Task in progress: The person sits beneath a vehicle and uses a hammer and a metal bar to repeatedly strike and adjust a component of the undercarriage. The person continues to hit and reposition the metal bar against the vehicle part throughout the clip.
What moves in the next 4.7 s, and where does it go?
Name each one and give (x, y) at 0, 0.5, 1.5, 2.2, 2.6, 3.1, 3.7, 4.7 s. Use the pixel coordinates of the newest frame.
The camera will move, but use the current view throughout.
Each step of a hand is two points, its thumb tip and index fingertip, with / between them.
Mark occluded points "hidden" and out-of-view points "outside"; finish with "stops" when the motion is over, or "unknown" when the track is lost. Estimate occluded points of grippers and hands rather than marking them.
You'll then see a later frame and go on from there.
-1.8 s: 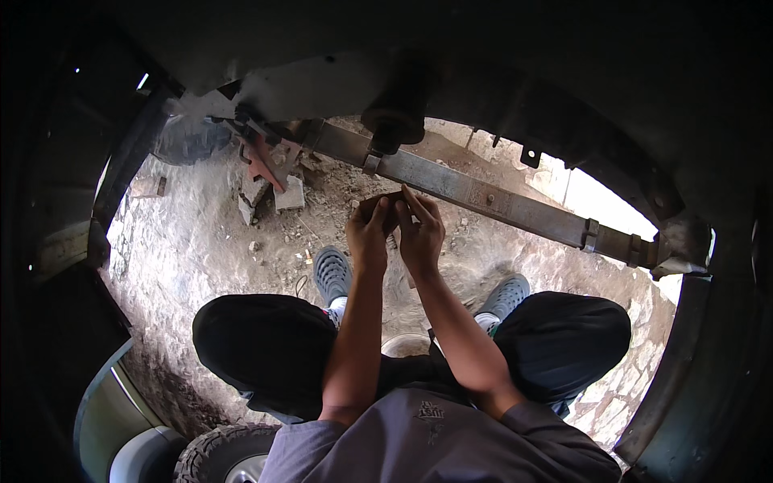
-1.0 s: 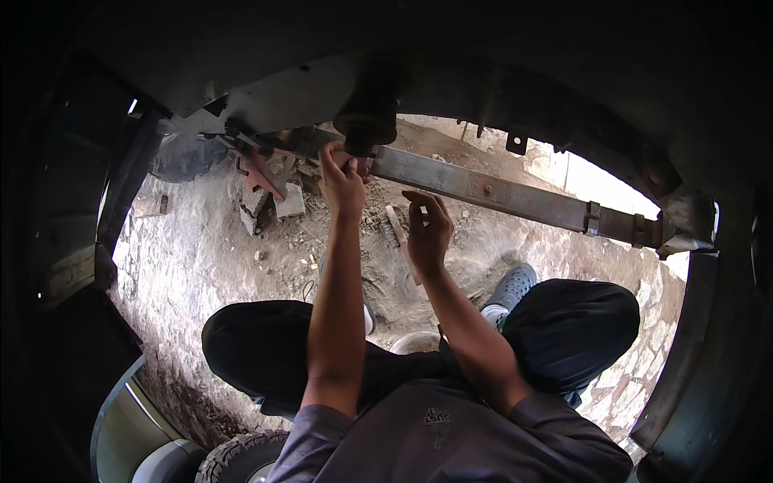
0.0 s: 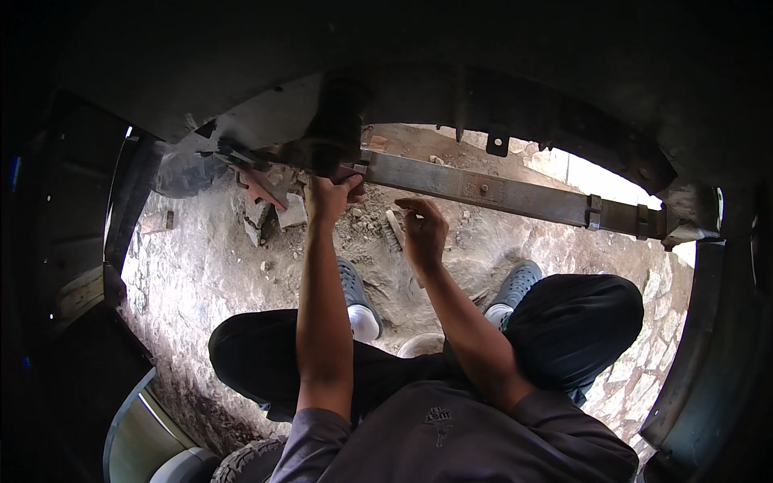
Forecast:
left hand: (361, 177)/(348, 170) (368, 167)/(344, 158) (365, 163)/(336, 155) (372, 163)/(341, 152) (376, 168)/(345, 160) (377, 163)/(343, 157) (362, 162)/(335, 167) (358, 161)/(346, 174)
right hand: (410, 212)/(400, 202) (411, 220)/(398, 211) (405, 224)/(394, 215) (417, 154)/(422, 140) (419, 159)/(427, 161) (425, 155)/(430, 161) (424, 156)/(429, 162) (420, 156)/(424, 157)

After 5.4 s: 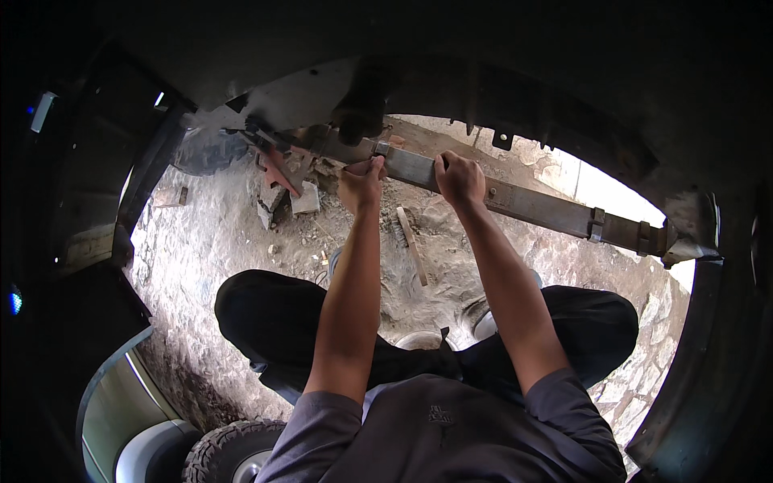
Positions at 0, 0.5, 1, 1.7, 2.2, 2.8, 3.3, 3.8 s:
folded brown sandpaper: (361, 167) (364, 162) (362, 162) (361, 161) (361, 162) (363, 169) (372, 212) (382, 204)
left hand: (382, 158)/(368, 167) (386, 158)/(369, 165) (384, 156)/(363, 167) (382, 157)/(364, 166) (376, 157)/(371, 168) (386, 159)/(372, 169) (378, 200)/(369, 211) (365, 204)/(373, 199)
right hand: (439, 157)/(442, 160) (442, 159)/(445, 162) (441, 157)/(444, 159) (440, 157)/(443, 157) (439, 158)/(443, 159) (442, 160)/(444, 161) (441, 158)/(444, 160) (396, 195)/(401, 177)

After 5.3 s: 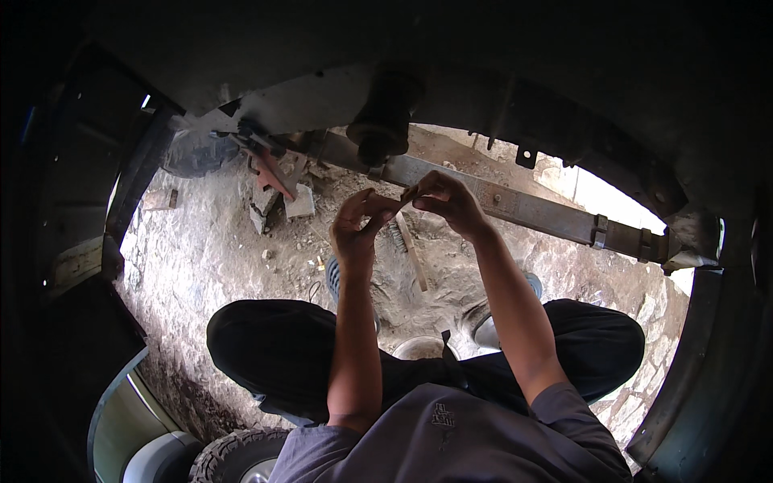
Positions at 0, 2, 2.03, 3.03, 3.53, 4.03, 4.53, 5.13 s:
folded brown sandpaper: (391, 204) (403, 175) (407, 167) (396, 143) stops
left hand: (390, 216)/(372, 188) (381, 198)/(366, 197) (377, 190)/(362, 192) (378, 165)/(381, 176) stops
right hand: (415, 202)/(414, 193) (398, 170)/(402, 173) (397, 164)/(402, 167) (391, 150)/(397, 142) (377, 150)/(386, 141) (389, 151)/(394, 143) stops

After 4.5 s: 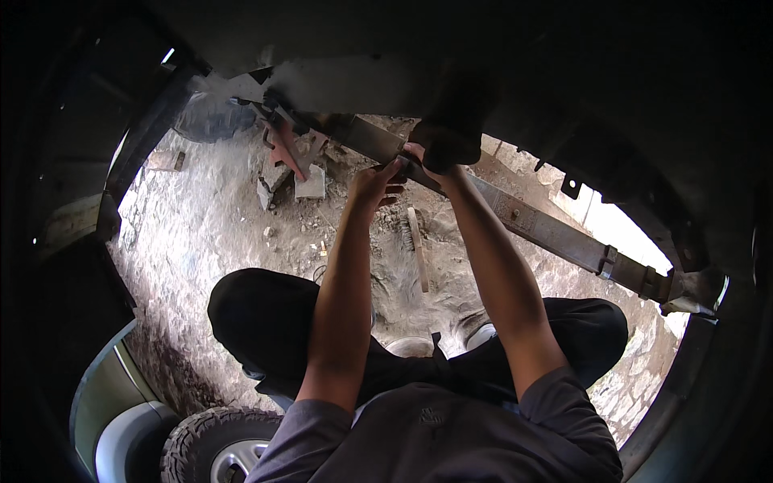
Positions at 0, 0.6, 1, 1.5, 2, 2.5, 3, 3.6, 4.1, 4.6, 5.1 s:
left hand: (398, 160)/(399, 170) (398, 162)/(400, 172) (395, 163)/(397, 171) (397, 162)/(399, 171) (396, 161)/(399, 172) (397, 161)/(398, 179) (402, 162)/(392, 189) (401, 160)/(394, 188) (399, 161)/(397, 187) stops
right hand: (405, 147)/(414, 138) (410, 149)/(416, 140) (421, 151)/(420, 143) (420, 150)/(421, 144) (423, 151)/(425, 145) (430, 140)/(428, 144) (410, 151)/(428, 143) (403, 147)/(422, 140) (402, 147)/(422, 139) (405, 147)/(424, 142) (409, 150)/(424, 141)

